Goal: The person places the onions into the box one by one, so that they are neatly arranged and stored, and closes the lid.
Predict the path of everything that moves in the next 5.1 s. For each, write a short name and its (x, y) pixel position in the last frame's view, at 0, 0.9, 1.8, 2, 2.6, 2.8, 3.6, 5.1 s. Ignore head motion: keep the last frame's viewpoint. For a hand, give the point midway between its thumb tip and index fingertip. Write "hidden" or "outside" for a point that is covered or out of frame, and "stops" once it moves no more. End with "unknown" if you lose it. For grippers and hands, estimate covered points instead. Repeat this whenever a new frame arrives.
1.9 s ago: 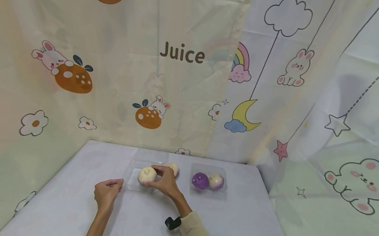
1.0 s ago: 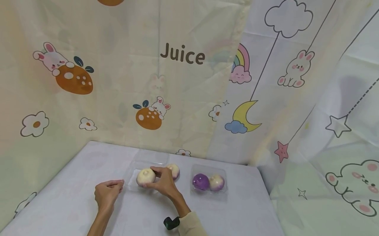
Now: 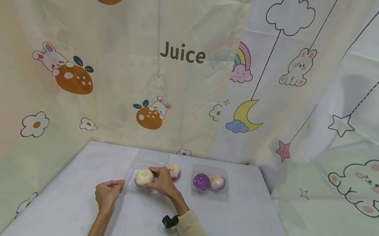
right hand: (146, 178) (142, 177) (138, 177) (137, 178) (138, 178) (139, 178) (141, 176) (162, 167)

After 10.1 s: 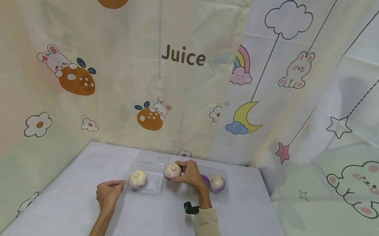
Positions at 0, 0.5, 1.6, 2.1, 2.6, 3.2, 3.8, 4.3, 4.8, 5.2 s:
white and purple onion: (173, 172) (170, 173) (165, 175) (163, 175) (161, 175) (159, 176) (157, 176) stops
right hand: (173, 173) (171, 174) (165, 175) (164, 175) (162, 175) (159, 176) (157, 177) (155, 178) (156, 183) (155, 183)

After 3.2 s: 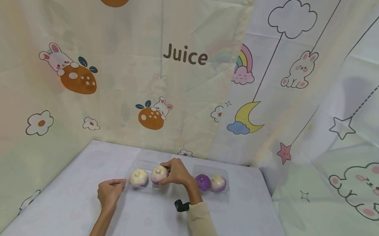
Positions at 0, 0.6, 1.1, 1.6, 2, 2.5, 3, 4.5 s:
right hand: (160, 175) (158, 176) (156, 177) (157, 182) (156, 182) (157, 183) (155, 181) (161, 159)

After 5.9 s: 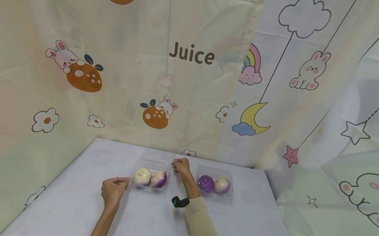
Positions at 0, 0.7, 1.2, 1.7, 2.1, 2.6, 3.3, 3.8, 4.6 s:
right hand: (174, 163) (174, 160) (175, 159) (178, 157) (177, 157) (178, 156) (176, 158) (175, 162) (174, 163)

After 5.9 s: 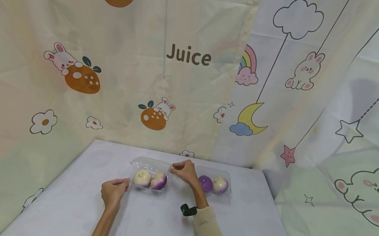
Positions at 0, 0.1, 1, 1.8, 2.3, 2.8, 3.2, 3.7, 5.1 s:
right hand: (172, 169) (172, 169) (171, 172) (171, 173) (171, 173) (172, 173) (174, 174) (169, 186) (166, 191)

